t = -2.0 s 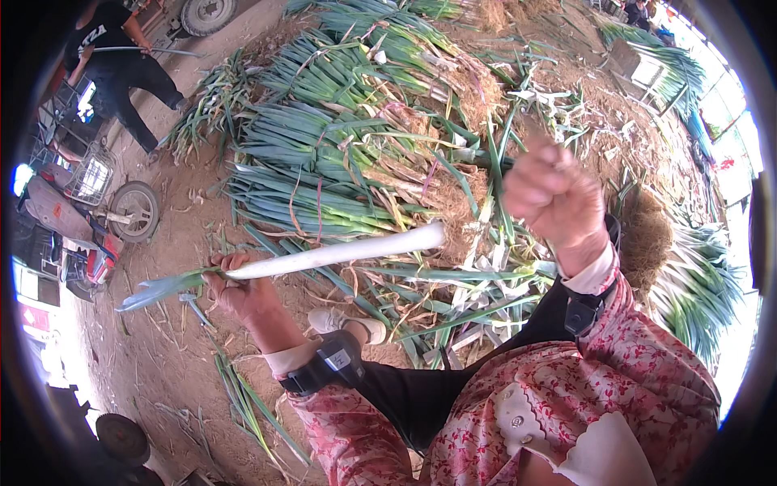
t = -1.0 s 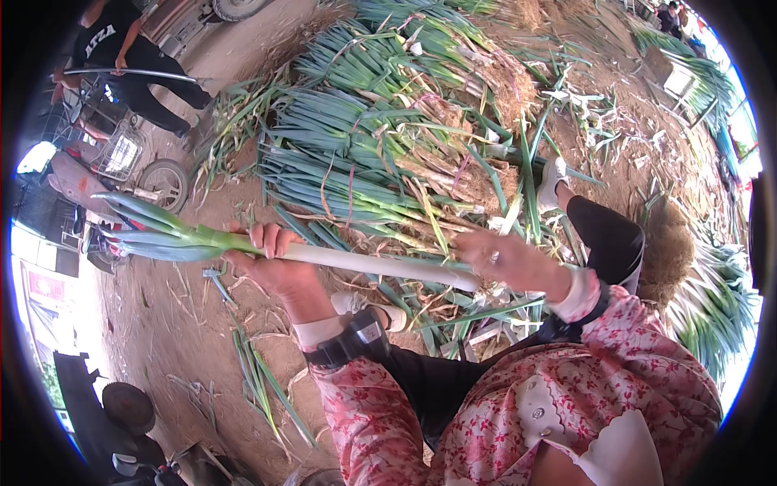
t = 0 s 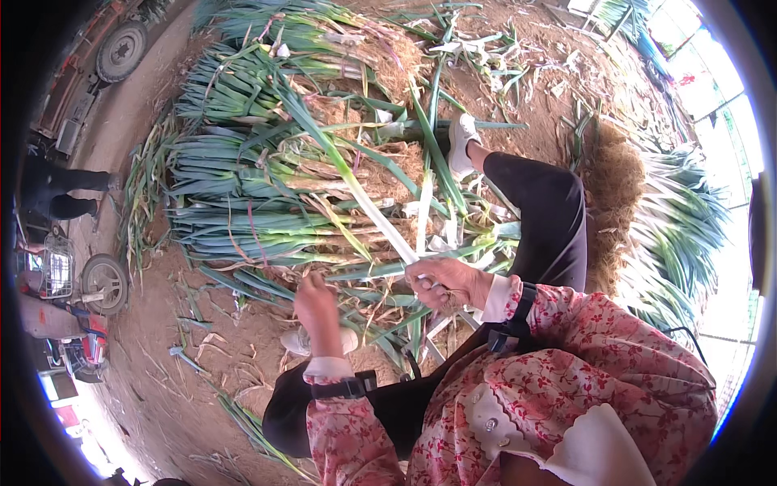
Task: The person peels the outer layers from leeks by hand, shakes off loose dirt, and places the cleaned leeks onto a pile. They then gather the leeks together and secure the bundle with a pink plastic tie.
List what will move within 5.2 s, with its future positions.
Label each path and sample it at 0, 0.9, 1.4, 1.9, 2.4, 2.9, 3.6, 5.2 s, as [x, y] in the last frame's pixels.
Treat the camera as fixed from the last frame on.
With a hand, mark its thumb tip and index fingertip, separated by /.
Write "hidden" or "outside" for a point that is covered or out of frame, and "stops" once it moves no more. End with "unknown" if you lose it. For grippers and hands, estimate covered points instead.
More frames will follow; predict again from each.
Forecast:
long leek with thick white stalk: [354, 188] [432, 163] [678, 224] hidden hidden hidden hidden hidden
long leek with green leaves: hidden hidden hidden hidden [301, 227] [295, 238] [333, 117] [324, 253]
left hand: [319, 274]/[313, 280] [430, 167]/[423, 168] [533, 203]/[516, 183] [331, 241]/[325, 228] [241, 312]/[245, 306] [249, 325]/[263, 328] [331, 305]/[327, 296] [356, 266]/[362, 260]
right hand: [413, 273]/[421, 282] [464, 253]/[451, 245] [659, 232]/[654, 234] [625, 196]/[619, 196] [391, 206]/[392, 207] [382, 230]/[386, 221] [474, 61]/[465, 46] [427, 286]/[410, 261]

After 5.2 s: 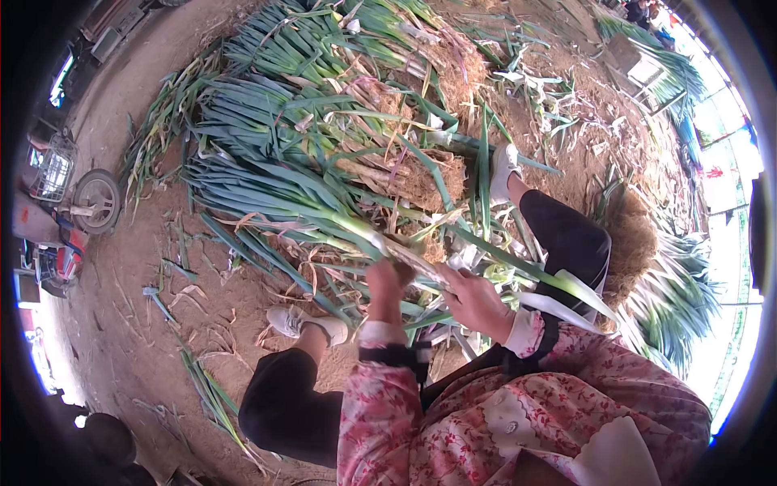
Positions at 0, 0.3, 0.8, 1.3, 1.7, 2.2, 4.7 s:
long leek with green leaves: [364, 231] [368, 207] [330, 287] [281, 313] [274, 319] [244, 306] [705, 339]
left hand: [377, 254]/[384, 250] [480, 340]/[479, 332] [256, 232]/[283, 225] [149, 259]/[171, 235] [145, 300]/[155, 289] [128, 308]/[138, 283] [392, 305]/[381, 292]
right hand: [455, 295]/[446, 265] [449, 261]/[439, 234] [480, 350]/[463, 316] [358, 323]/[348, 354] [462, 337]/[440, 361] [378, 289]/[376, 248] [687, 317]/[681, 325]

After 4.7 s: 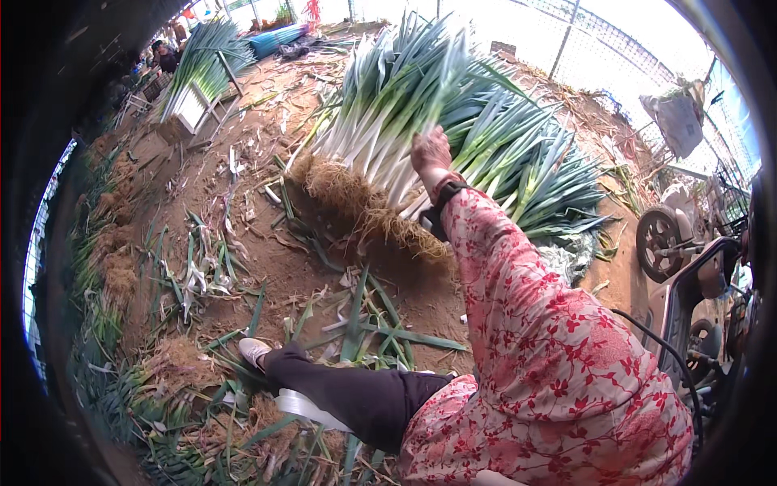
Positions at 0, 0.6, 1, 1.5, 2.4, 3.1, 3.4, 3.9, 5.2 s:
right hand: [412, 132]/[426, 133] [226, 327]/[219, 312] [294, 465]/[290, 458] [331, 460]/[322, 454] [120, 429]/[104, 415] outside outside outside [350, 405]/[335, 403]

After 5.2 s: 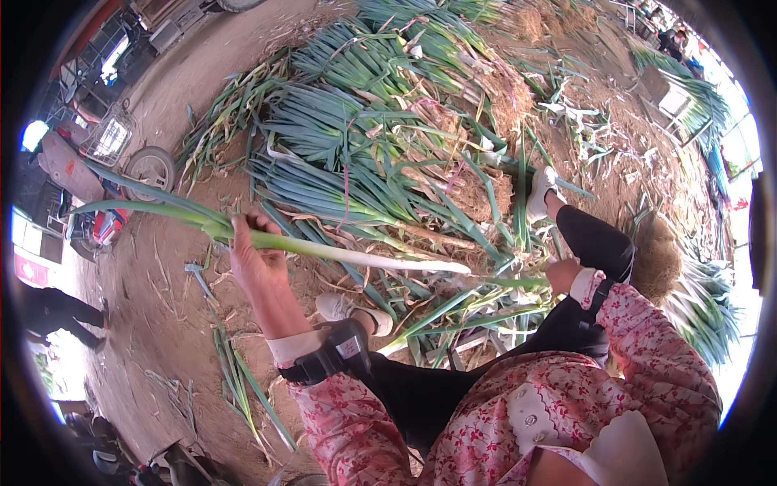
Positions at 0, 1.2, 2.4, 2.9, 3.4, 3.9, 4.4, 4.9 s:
slender leek with green leaves: [291, 244] [275, 271] [287, 274] [290, 274] [261, 271] [237, 256] [249, 250] [257, 254]
left hand: [234, 216]/[245, 218] [195, 259]/[229, 275] [195, 265]/[231, 274] [190, 266]/[225, 277] [197, 258]/[231, 267] [218, 249]/[254, 256] [223, 244]/[258, 250] [224, 236]/[254, 245]
right hand: [548, 289]/[548, 273] [361, 260]/[370, 259] [407, 264]/[418, 246] [397, 279]/[398, 270] [401, 268]/[401, 258] [404, 276]/[410, 267] [406, 285]/[414, 270] [413, 283]/[418, 272]

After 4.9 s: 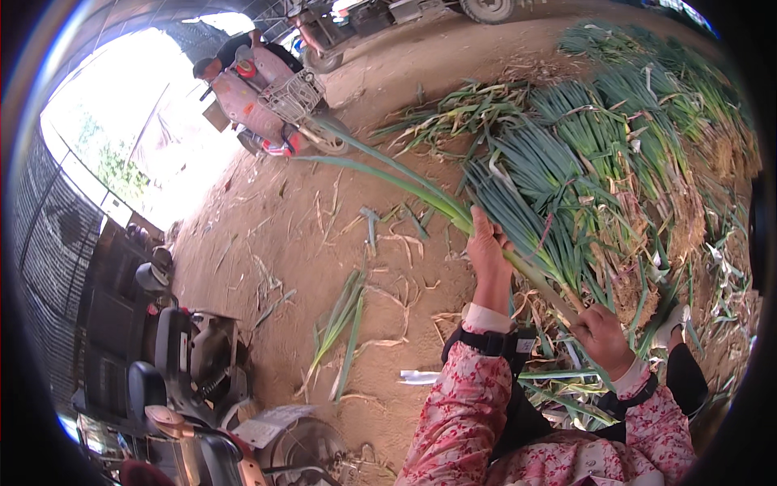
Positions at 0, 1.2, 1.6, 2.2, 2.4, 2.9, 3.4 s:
slender leek with green leaves: [488, 238] [497, 276] [479, 272] [529, 264] [528, 261] [520, 257] [529, 252]
left hand: [470, 209]/[487, 231] [419, 218]/[430, 235] [407, 219]/[419, 239] [485, 218]/[486, 229] [469, 219]/[473, 229] [441, 224]/[445, 232] [439, 224]/[443, 234]
right hand: [576, 327]/[584, 321] [610, 343]/[614, 320] [655, 359]/[657, 362] [570, 308]/[569, 293] [628, 288]/[630, 284] [714, 287]/[709, 288] [689, 331]/[694, 325]

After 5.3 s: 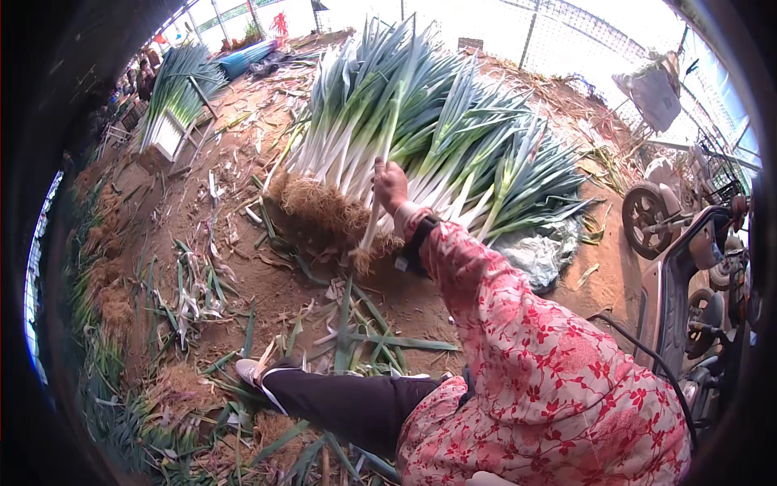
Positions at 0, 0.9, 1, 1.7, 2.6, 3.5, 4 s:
right hand: [373, 167]/[376, 179] [249, 439]/[254, 439] [262, 453]/[267, 453] [353, 468]/[349, 466] unknown

